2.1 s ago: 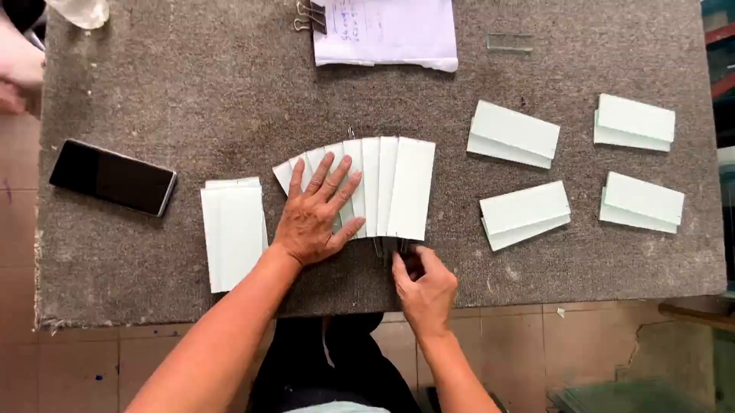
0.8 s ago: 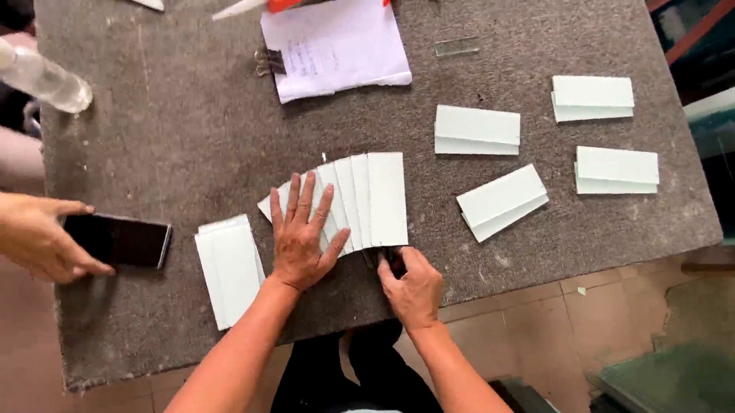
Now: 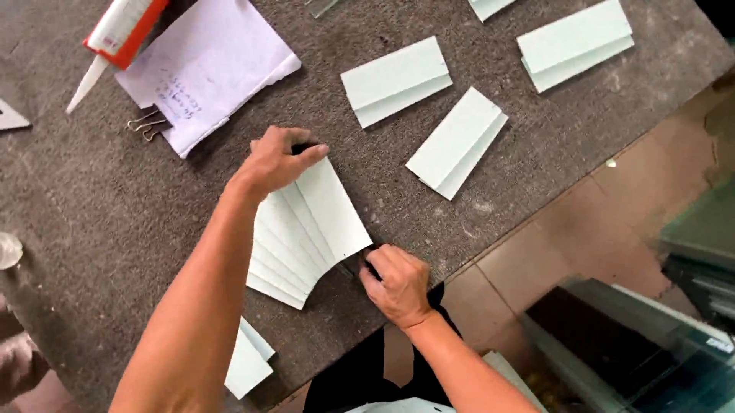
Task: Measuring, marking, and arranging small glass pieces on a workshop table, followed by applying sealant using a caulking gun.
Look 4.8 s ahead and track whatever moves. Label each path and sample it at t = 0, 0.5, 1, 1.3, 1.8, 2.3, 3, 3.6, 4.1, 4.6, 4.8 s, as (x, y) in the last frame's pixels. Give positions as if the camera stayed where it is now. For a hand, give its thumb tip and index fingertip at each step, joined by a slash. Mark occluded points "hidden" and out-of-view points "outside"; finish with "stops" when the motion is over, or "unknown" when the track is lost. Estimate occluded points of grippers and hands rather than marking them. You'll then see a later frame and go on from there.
left hand: (327, 149)/(325, 151) (325, 146)/(324, 157) (326, 143)/(324, 153) (274, 138)/(267, 124) (286, 272)/(254, 255) (284, 250)/(252, 225) (289, 252)/(257, 225) (286, 254)/(258, 229) (288, 253)/(259, 228) (286, 254)/(258, 226) (274, 275)/(234, 255)
right hand: (364, 263)/(371, 268) (365, 256)/(375, 265) (366, 255)/(374, 260) (367, 261)/(371, 257) (386, 236)/(385, 228) (354, 219)/(366, 215) (343, 233)/(353, 224) (348, 230)/(356, 224) (351, 230)/(360, 222) (365, 228)/(370, 218) (418, 265)/(415, 249)

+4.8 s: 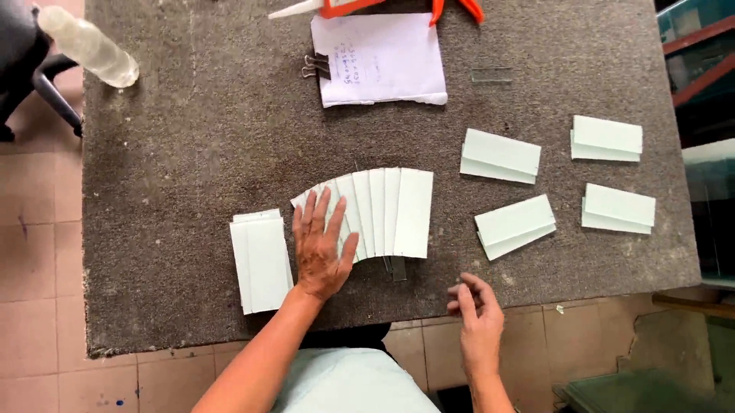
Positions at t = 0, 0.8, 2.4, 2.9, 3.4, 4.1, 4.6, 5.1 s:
left hand: (356, 232)/(343, 199) (289, 351)/(260, 325) (233, 327)/(191, 286) (236, 324)/(198, 283) (238, 325)/(203, 282) (243, 323)/(207, 280) (293, 263)/(257, 222) (369, 239)/(351, 179)
right hand: (464, 288)/(460, 277) (461, 388)/(459, 388) unknown

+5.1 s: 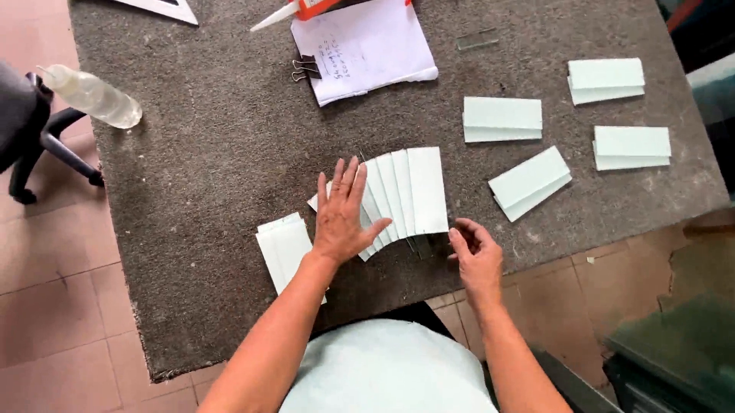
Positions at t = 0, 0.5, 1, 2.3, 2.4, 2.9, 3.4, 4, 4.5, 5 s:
fanned stack of pale glass pieces: (410, 193) (410, 193) (410, 193) (410, 193) (410, 193) (410, 193) (404, 195) (367, 238) (334, 264) (336, 277)
long clear glass strip: (423, 247) (423, 247) (423, 247) (423, 247) (423, 247) (423, 247) (423, 247) (423, 247) (422, 222) (428, 207)
left hand: (394, 220)/(365, 166) (397, 227)/(374, 170) (396, 227)/(372, 172) (299, 240)/(250, 211) (263, 259)/(208, 237) (379, 233)/(364, 195) (373, 201)/(354, 199) (321, 224)/(328, 222) (293, 243)/(304, 237) (297, 255)/(309, 245)
right hand: (451, 230)/(457, 222) (444, 221)/(448, 211) (440, 223)/(444, 210) (482, 241)/(479, 225) (491, 252)/(489, 242) (452, 223)/(455, 217) (438, 217)/(442, 210) (410, 257)/(414, 256) (418, 230)/(435, 218) (431, 211)/(443, 217)

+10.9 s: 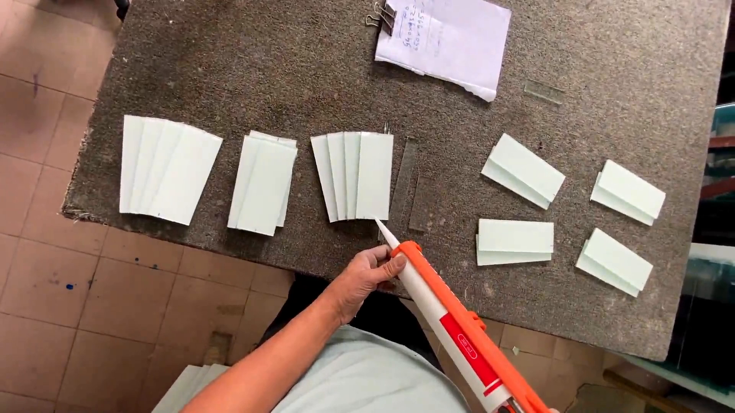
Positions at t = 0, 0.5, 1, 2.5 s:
orange caulking gun: (459, 333) (463, 330) (464, 252) (456, 239)
left hand: (410, 254)/(411, 262) (421, 252)/(420, 264) (414, 179)/(426, 185) (413, 170)/(425, 178)

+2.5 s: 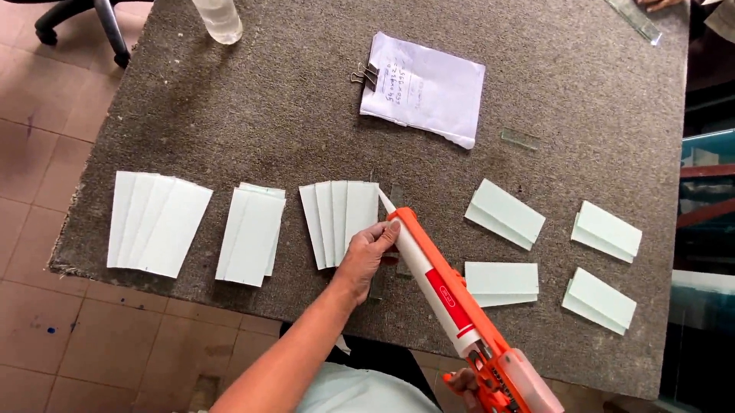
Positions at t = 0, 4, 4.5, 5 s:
orange caulking gun: (442, 287) (646, 96) (632, 89) (617, 81)
left hand: (397, 222)/(410, 227) (312, 320)/(306, 308) (332, 336)/(316, 330) (158, 273)/(122, 274)
right hand: (509, 352)/(472, 342) (722, 170)/(692, 171) unknown

